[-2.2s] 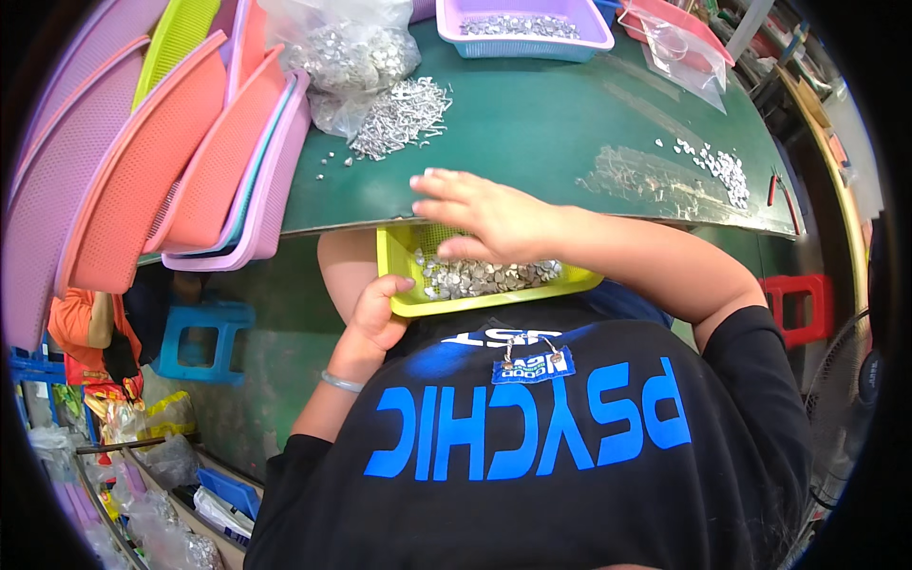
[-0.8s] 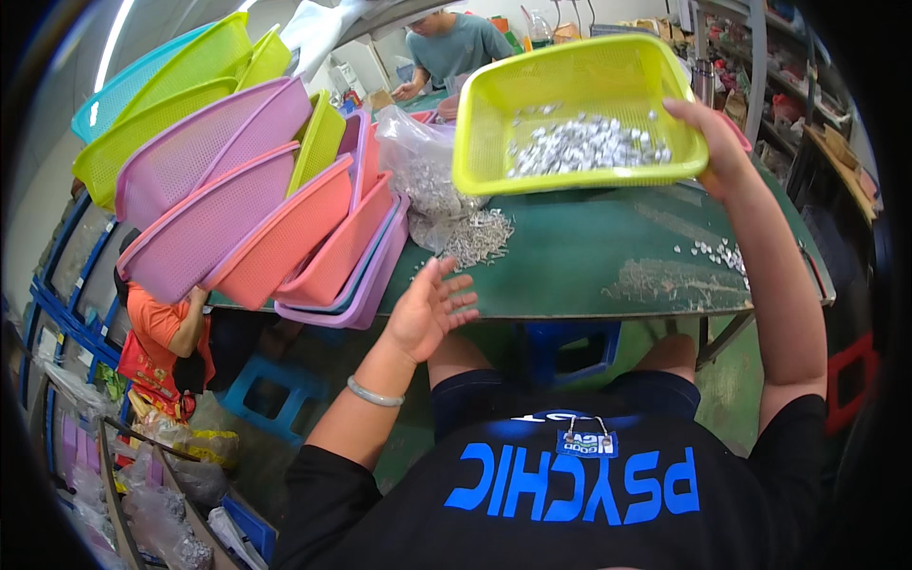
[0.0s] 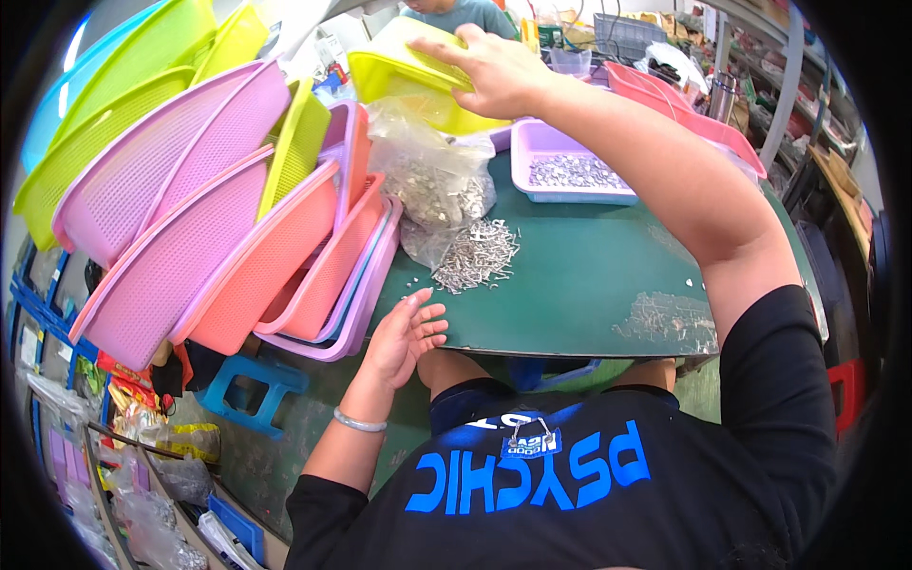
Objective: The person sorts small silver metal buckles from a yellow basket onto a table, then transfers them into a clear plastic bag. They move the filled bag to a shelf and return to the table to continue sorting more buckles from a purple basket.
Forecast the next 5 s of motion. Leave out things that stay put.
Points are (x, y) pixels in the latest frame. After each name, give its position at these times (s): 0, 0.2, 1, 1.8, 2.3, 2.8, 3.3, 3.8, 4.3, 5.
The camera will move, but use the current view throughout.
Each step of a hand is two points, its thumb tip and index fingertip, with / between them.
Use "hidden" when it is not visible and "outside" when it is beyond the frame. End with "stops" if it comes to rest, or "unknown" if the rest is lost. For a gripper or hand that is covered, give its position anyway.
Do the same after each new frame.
yellow plastic basket: (425, 83) (433, 67) (817, 267) (803, 263) stops
small pile of silver buckles: (746, 300) (746, 300) (746, 300) (754, 299) (732, 290) (714, 284) stops
left hand: (411, 298)/(432, 296) (430, 285)/(448, 283) (541, 211)/(536, 217) (631, 278)/(628, 265) (697, 285)/(700, 281) (701, 284)/(699, 277) (706, 283)/(702, 277) (545, 97)/(544, 95) (479, 144)/(471, 143) (451, 152)/(440, 148)
right hand: (459, 85)/(411, 41) (479, 77)/(434, 26) (836, 298)/(832, 297) (744, 320)/(762, 284) (721, 308)/(734, 274) (714, 295)/(717, 282) (721, 288)/(725, 282) (724, 282)/(728, 282) (727, 287)/(730, 280) (729, 287)/(732, 282)

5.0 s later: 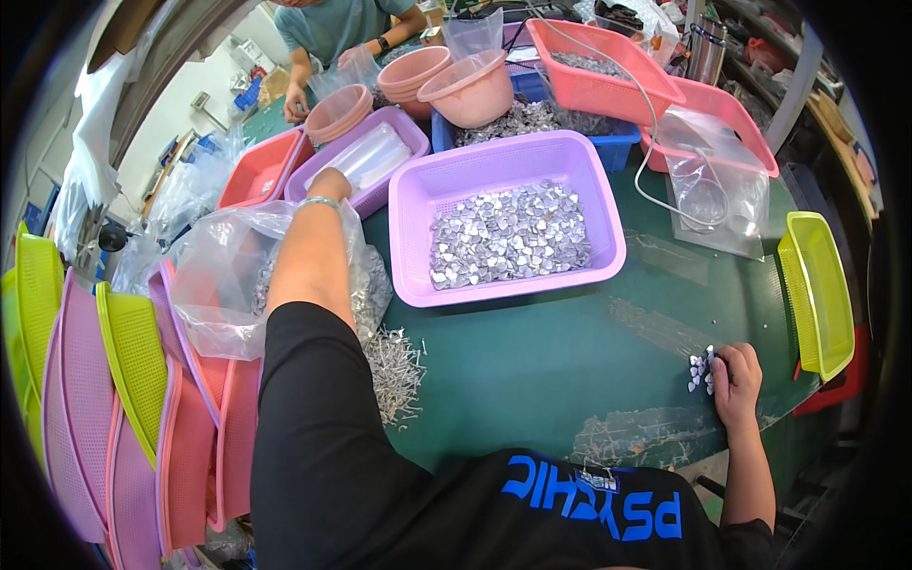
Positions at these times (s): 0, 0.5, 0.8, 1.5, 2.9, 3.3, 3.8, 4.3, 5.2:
small pile of silver buckles: (703, 369) (703, 369) (703, 369) (703, 369) (703, 369) (703, 369) (703, 369) (703, 369) (696, 348)
small clear zip bag: hidden hidden hidden hidden (319, 74) (625, 256) (555, 474) (590, 379) (608, 381)
left hand: (346, 195)/(335, 189) (385, 167)/(378, 166) (366, 148)/(366, 138) (382, 166)/(390, 160) (269, 70)/(263, 71) (587, 230)/(630, 234) (601, 497)/(647, 511) (526, 446)/(534, 443) (672, 348)/(650, 359)
right hand: (720, 361)/(725, 355) (721, 361)/(725, 356) (720, 361)/(725, 355) (721, 358)/(724, 355) (711, 369)/(724, 354) (731, 412)/(780, 346) (616, 509)/(623, 489) (645, 451)/(669, 407) (708, 352)/(712, 341)

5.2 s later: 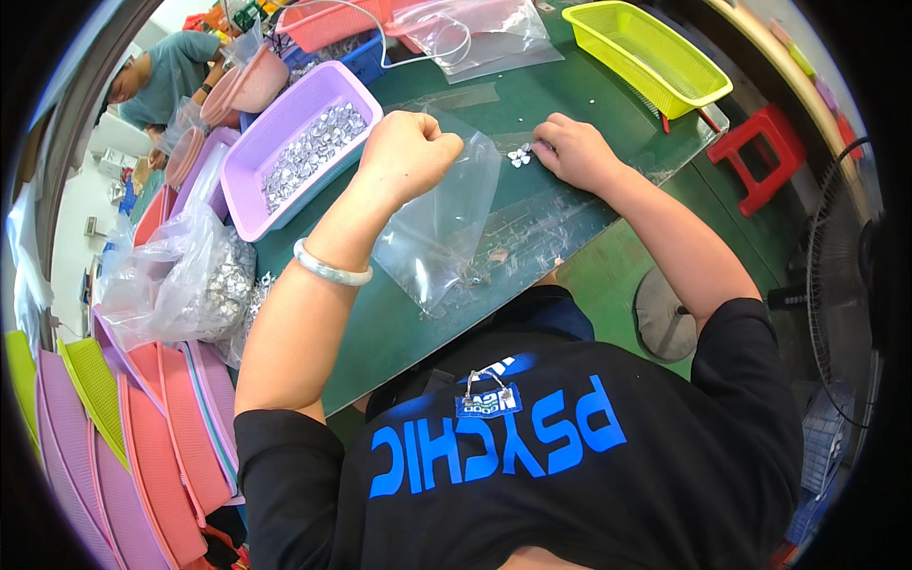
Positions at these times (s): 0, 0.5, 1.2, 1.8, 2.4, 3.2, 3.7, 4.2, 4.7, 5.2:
small pile of silver buckles: (524, 152) (513, 128) (563, 159) (537, 153) (551, 184) (561, 230) (564, 261) (566, 292) (567, 319) (424, 331)
small clear zip bag: (435, 214) (435, 194) (397, 218) (400, 220) (410, 220) (410, 220) (410, 220) (410, 220) (410, 220) (396, 216)
left hand: (447, 143)/(430, 162) (463, 164)/(456, 124) (428, 168)/(412, 131) (387, 186)/(384, 151) (568, 286)/(595, 294) (553, 240)/(589, 238) (546, 247)/(568, 237) (541, 251)/(558, 244) (573, 286)/(583, 306) (420, 277)/(439, 290)
right hand: (538, 148)/(539, 139) (485, 81)/(487, 87) (426, 110)/(420, 121) (538, 175)/(546, 125) (550, 174)/(537, 147) (551, 206)/(556, 171) (556, 271)/(550, 260) (555, 286)/(548, 273) (527, 196)/(526, 188) (435, 160)/(435, 155)

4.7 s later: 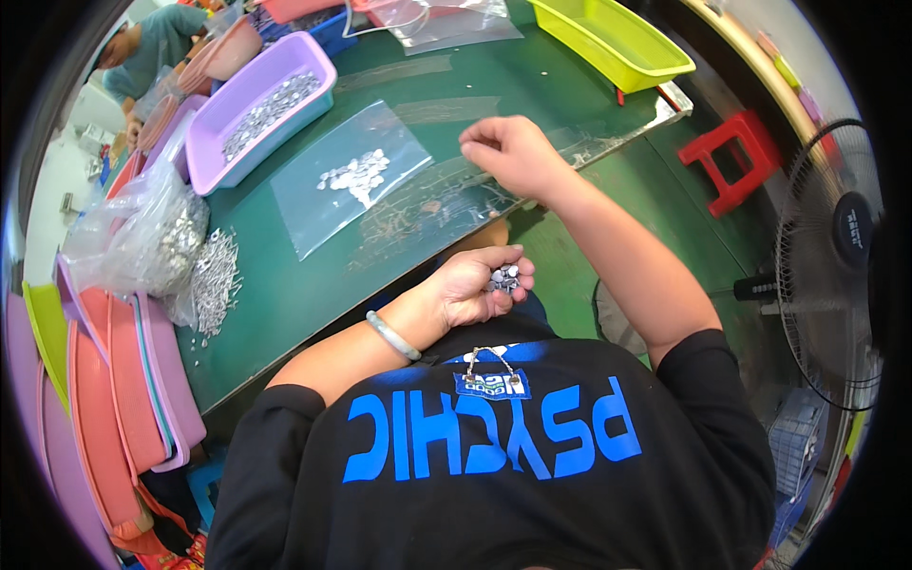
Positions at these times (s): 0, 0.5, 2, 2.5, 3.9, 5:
small pile of silver buckles: (503, 278) (347, 263) (294, 184) (291, 181) hidden hidden
small clear zip bag: (351, 177) (337, 171) (290, 154) (288, 152) (260, 228) (263, 181)
purple basket of buckles with blue basket nested under it: (262, 113) (262, 113) (262, 113) (262, 113) (260, 112) outside
left hand: (513, 248)/(523, 268) (348, 222)/(365, 235) (280, 70)/(297, 83) (258, 179)/(260, 175) (224, 244)/(246, 202) (282, 12)/(289, 32)
right hand: (466, 153)/(467, 148) (378, 119)/(380, 115) (301, 97)/(294, 96) (337, 126)/(282, 70) (329, 102)/(326, 91) (510, 9)/(508, 7)

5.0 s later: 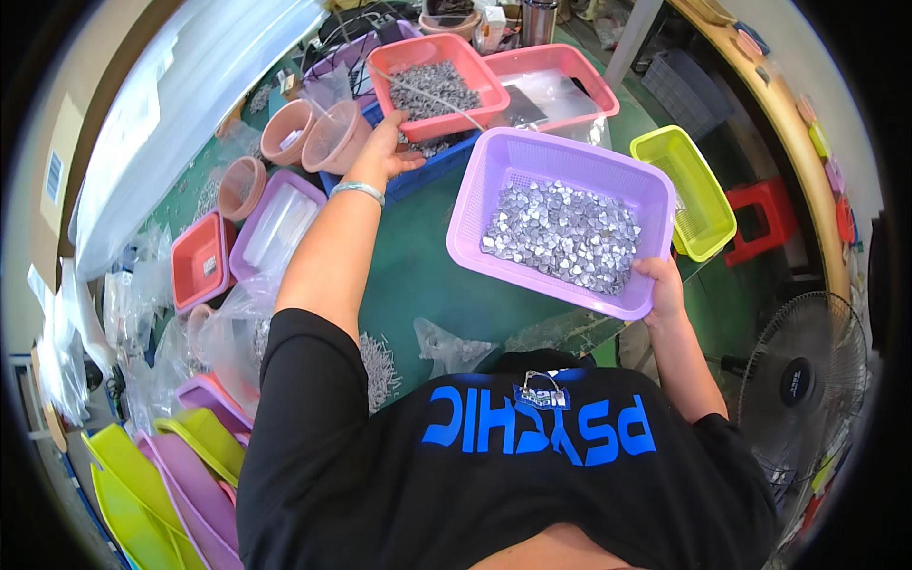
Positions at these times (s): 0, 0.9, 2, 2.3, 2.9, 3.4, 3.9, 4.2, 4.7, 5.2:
purple basket of buckles with blue basket nested under it: (561, 224) (587, 93) (501, 49) (590, 54) (482, 89) (461, 109) (441, 118) stops
pink basket of metal parts: (436, 85) (433, 88) (429, 90) (425, 71) (413, 42) (432, 68) (444, 76) (431, 89) stops
left hand: (407, 115)/(404, 126) (418, 124)/(423, 124) (411, 124)/(414, 124) (388, 113)/(399, 114) (380, 90)/(394, 87) (398, 84)/(406, 94) (404, 103)/(373, 102) (388, 161)/(361, 152) (407, 370)/(385, 340) (435, 409)/(421, 347)
right hand: (640, 264)/(634, 228) (659, 136)/(652, 117) (540, 73)/(556, 65) (616, 93)/(642, 87) (472, 102)/(507, 106) (473, 100)/(454, 116) (547, 126)/(539, 127) (718, 225)/(734, 226) (692, 236)/(700, 228) (630, 238)/(631, 235)

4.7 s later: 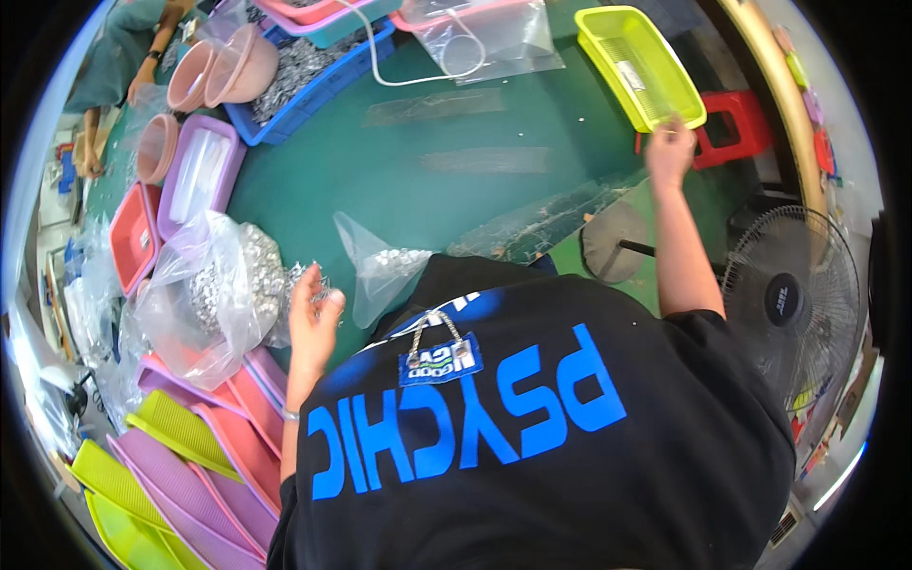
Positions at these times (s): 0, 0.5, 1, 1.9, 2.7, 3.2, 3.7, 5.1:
small pile of silver buckles: (398, 261) (398, 261) (392, 267) (333, 265) (407, 195) (340, 133) hidden hidden
small clear zip bag: (379, 266) (379, 266) (383, 271) (277, 233) (378, 154) (315, 98) (239, 78) (209, 67)
large plastic bag of silver pieces: (214, 296) (214, 296) (214, 296) (214, 296) (211, 291) (198, 300) (196, 304) (198, 296)
left hand: (338, 295)/(313, 266) (378, 334)/(350, 267) (390, 307)/(364, 259) (297, 265)/(309, 264) (219, 304)/(207, 300) (161, 318)/(158, 320) (212, 356)/(168, 353) (200, 350)/(163, 359)
right hand: (656, 125)/(665, 117) (583, 125)/(584, 122) (433, 272)/(392, 229) (328, 218)/(321, 214) (397, 168)/(397, 175) (319, 104)/(321, 107) (264, 97)/(278, 88) (263, 199)/(229, 165)

